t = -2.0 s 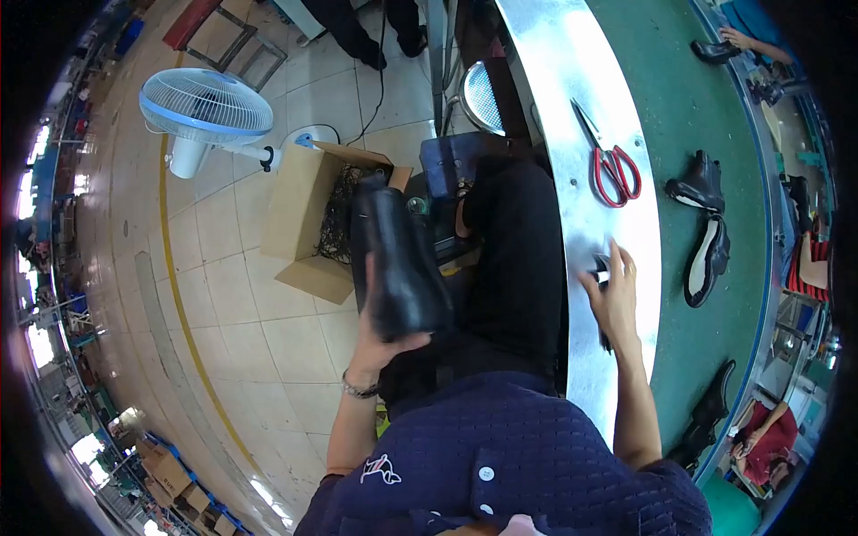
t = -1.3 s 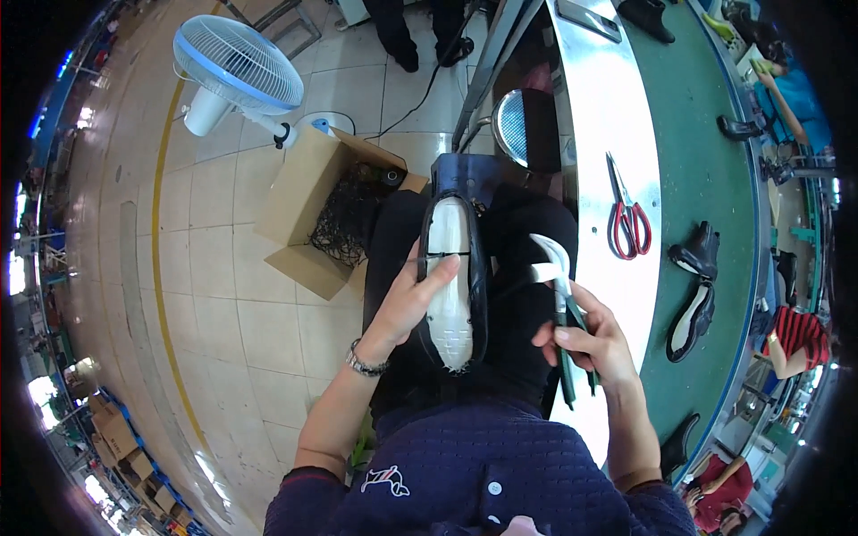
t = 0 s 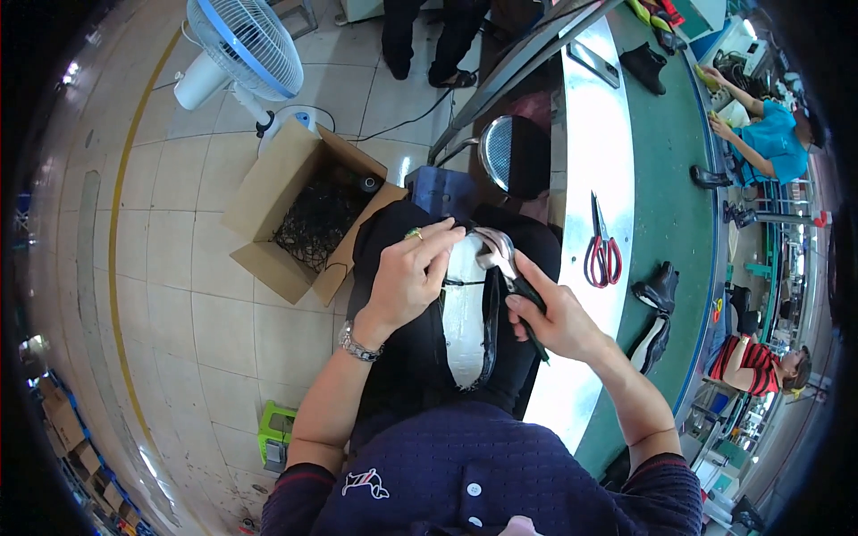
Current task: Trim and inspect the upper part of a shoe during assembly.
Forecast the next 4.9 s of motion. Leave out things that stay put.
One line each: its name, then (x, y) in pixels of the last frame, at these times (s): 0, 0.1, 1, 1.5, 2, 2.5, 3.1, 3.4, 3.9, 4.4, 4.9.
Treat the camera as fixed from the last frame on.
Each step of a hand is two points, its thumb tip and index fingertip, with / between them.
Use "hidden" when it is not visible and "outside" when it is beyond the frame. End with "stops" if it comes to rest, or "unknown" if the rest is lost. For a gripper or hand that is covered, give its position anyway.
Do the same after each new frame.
black leather ankle boot with white insole: (465, 311) (469, 309) (468, 303) (464, 304) (429, 298) (449, 302) (459, 296) (455, 302) (455, 302) (474, 312) (533, 216)
green-handled lasting pliers: (512, 281) (512, 267) (499, 255) (556, 275) (567, 348) (567, 348) (567, 348) (567, 348) (567, 348) (574, 343) (581, 338)
red-handled scissors: (601, 245) (601, 245) (601, 245) (601, 245) (601, 245) (578, 304) (488, 360) (489, 360) (578, 291) (590, 293) (602, 295)
thin black strap: (464, 283) (464, 283) (464, 283) (464, 283) (450, 271) (456, 269) (461, 269) (451, 290) hidden hidden hidden
left hand: (445, 247)/(458, 232) (447, 251)/(461, 236) (444, 245)/(459, 231) (448, 242)/(464, 212) (433, 226)/(436, 191) (441, 263)/(438, 254) (444, 267)/(441, 263) (445, 283)/(444, 277) (295, 234)/(280, 222) (504, 283)/(513, 245) (546, 209)/(539, 197)
right hand: (513, 301)/(513, 250) (524, 295)/(515, 246) (509, 273)/(501, 212) (540, 300)/(561, 254) (591, 307)/(602, 295) (571, 320)/(557, 306) (498, 360)/(483, 392) (491, 357)/(480, 389) (574, 299)/(578, 286) (585, 225)/(578, 220) (586, 297)/(585, 283)

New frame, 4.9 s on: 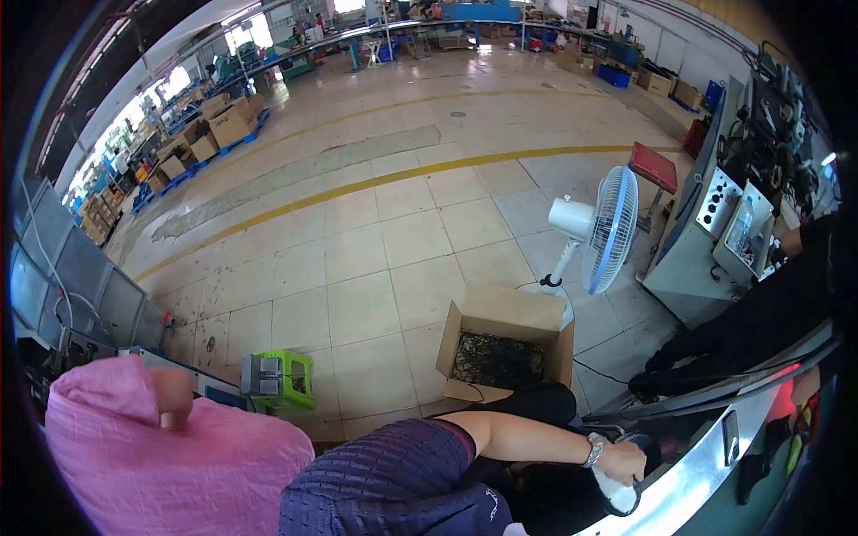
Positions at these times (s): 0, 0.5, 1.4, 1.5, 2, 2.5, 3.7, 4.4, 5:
black leather ankle boot with white insole: (618, 480) (621, 460) (600, 484) (599, 484) (600, 478) (602, 478) (611, 473) (612, 466) (606, 469)
green-handled lasting pliers: outside outside (605, 523) (608, 521) (646, 514) (626, 519) (622, 486) (621, 476) (616, 478)
left hand: (623, 488)/(627, 480) (643, 463)/(640, 461) (577, 501)/(618, 485) (575, 501)/(616, 486) (586, 497)/(614, 484) (588, 496)/(617, 483) (586, 479)/(612, 469) (586, 469)/(614, 456) (570, 464)/(610, 448)
right hand: outside outside (583, 533)/(615, 516) outside/(620, 516) (632, 516)/(658, 504) (618, 519)/(644, 505) (604, 509)/(648, 480) (595, 503)/(641, 470) (600, 495)/(646, 469)

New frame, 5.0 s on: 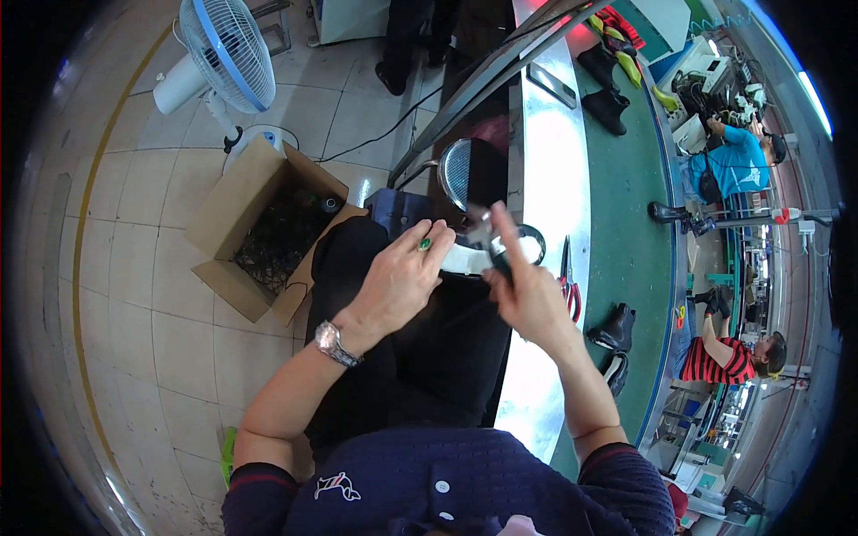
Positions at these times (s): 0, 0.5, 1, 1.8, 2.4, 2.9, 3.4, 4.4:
black leather ankle boot with white insole: (472, 253) (396, 291) (416, 304) stops
green-handled lasting pliers: (493, 248) (469, 319) (428, 334) (448, 305) (438, 263) (431, 293) (439, 356) (405, 332)
left hand: (431, 275)/(447, 226) (379, 305)/(358, 285) (388, 331)/(376, 311) (412, 289)/(401, 252) (414, 294)/(403, 251) (417, 320)/(400, 252) (372, 305)/(398, 279) (410, 340)/(388, 273)
right hand: (497, 270)/(514, 205) (469, 347)/(469, 300) (452, 361)/(420, 312) (468, 329)/(424, 277) (451, 287)/(423, 235) (451, 316)/(419, 263) (485, 361)/(415, 346) (434, 350)/(387, 308)

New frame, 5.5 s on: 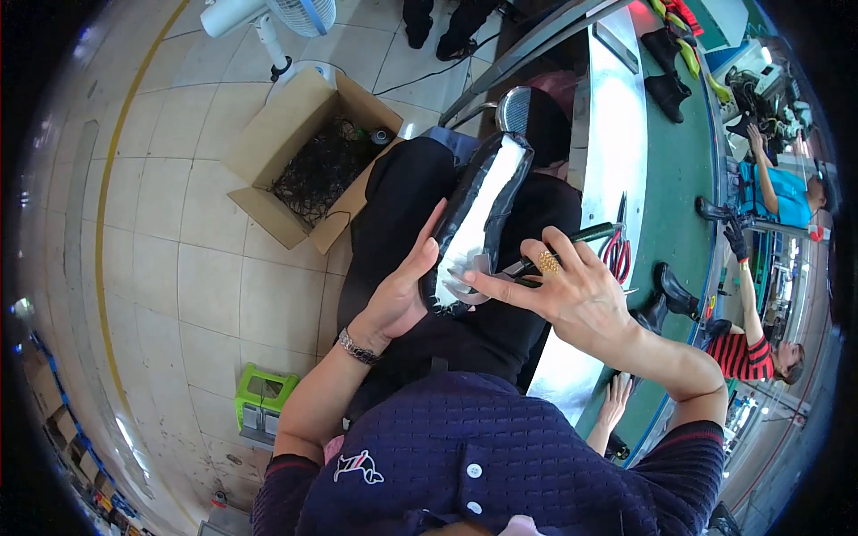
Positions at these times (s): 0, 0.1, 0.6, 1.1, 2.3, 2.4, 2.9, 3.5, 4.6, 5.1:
black leather ankle boot with white insole: (479, 221) (474, 221) (482, 225) (474, 225) (458, 232) (457, 235) (461, 281) (456, 302) (473, 261) (509, 244)
green-handled lasting pliers: (516, 268) (515, 268) (485, 285) (450, 332) (563, 236) (575, 265) (533, 336) (520, 336) (590, 325) (590, 325)
left hand: (431, 238)/(448, 205) (431, 237)/(449, 205) (449, 246)/(451, 210) (473, 312)/(470, 255) (502, 216)/(475, 189) (503, 242)/(478, 192) (466, 341)/(474, 228) (516, 276)/(485, 245) (499, 168)/(554, 192) (468, 175)/(490, 193)
right hand: (546, 281)/(471, 279) (540, 278)/(469, 274) (527, 313)/(481, 271) (487, 332)/(418, 324) (558, 256)/(562, 209) (583, 267)/(562, 244) (529, 333)/(518, 338) (511, 339)/(506, 349) (538, 354)/(524, 302) (558, 291)/(549, 277)

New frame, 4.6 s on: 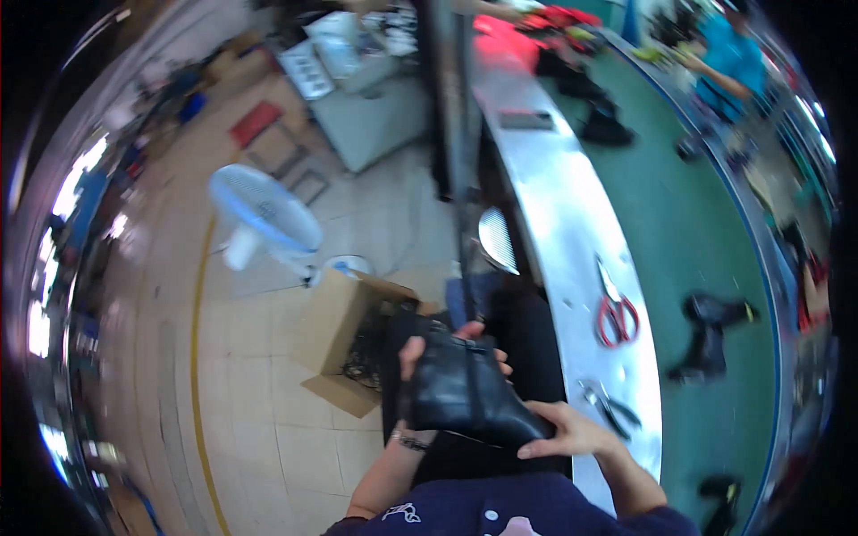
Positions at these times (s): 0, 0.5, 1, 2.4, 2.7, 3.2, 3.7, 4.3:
black leather ankle boot with white insole: (469, 395) (527, 358) hidden hidden hidden hidden (702, 262) (702, 262)
black leather ankle boot with white insole: (603, 125) (603, 125) (603, 125) (603, 125) (603, 125) (603, 125) (603, 125) (621, 138)
left hand: (414, 335)/(481, 325) (430, 335)/(463, 338) (355, 357)/(382, 317) unknown
right hand: (523, 456)/(514, 416) (552, 392)/(550, 381) (708, 259)/(706, 258) (515, 263)/(513, 274) (517, 268)/(515, 272) (524, 269)/(523, 262) (530, 268)/(524, 266) (614, 136)/(626, 118)

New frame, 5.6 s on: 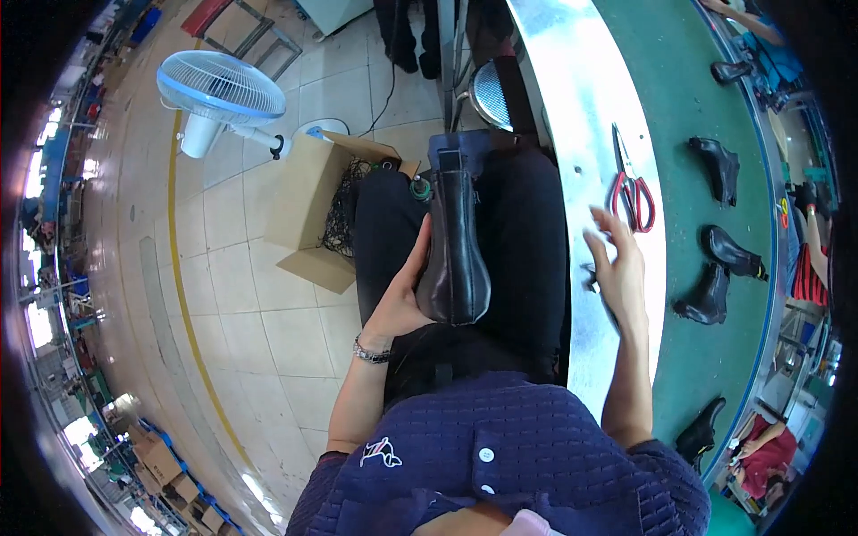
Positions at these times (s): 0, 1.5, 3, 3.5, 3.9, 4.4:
green-handled lasting pliers: (598, 288) (468, 191) (432, 143) (442, 145) (519, 137) (606, 252)
black leather ankle boot with white insole: (454, 244) (314, 197) (281, 192) (290, 198) (332, 199) (403, 215)
left hand: (464, 314)/(427, 214) (419, 169)/(403, 154) (408, 184)/(414, 157) (402, 179)/(407, 161) (399, 173)/(398, 144) (388, 170)/(379, 141)
right hand: (592, 237)/(599, 214) (466, 205)/(468, 162) (453, 156)/(425, 98) (467, 178)/(425, 117) (517, 174)/(510, 116) (632, 233)/(643, 217)

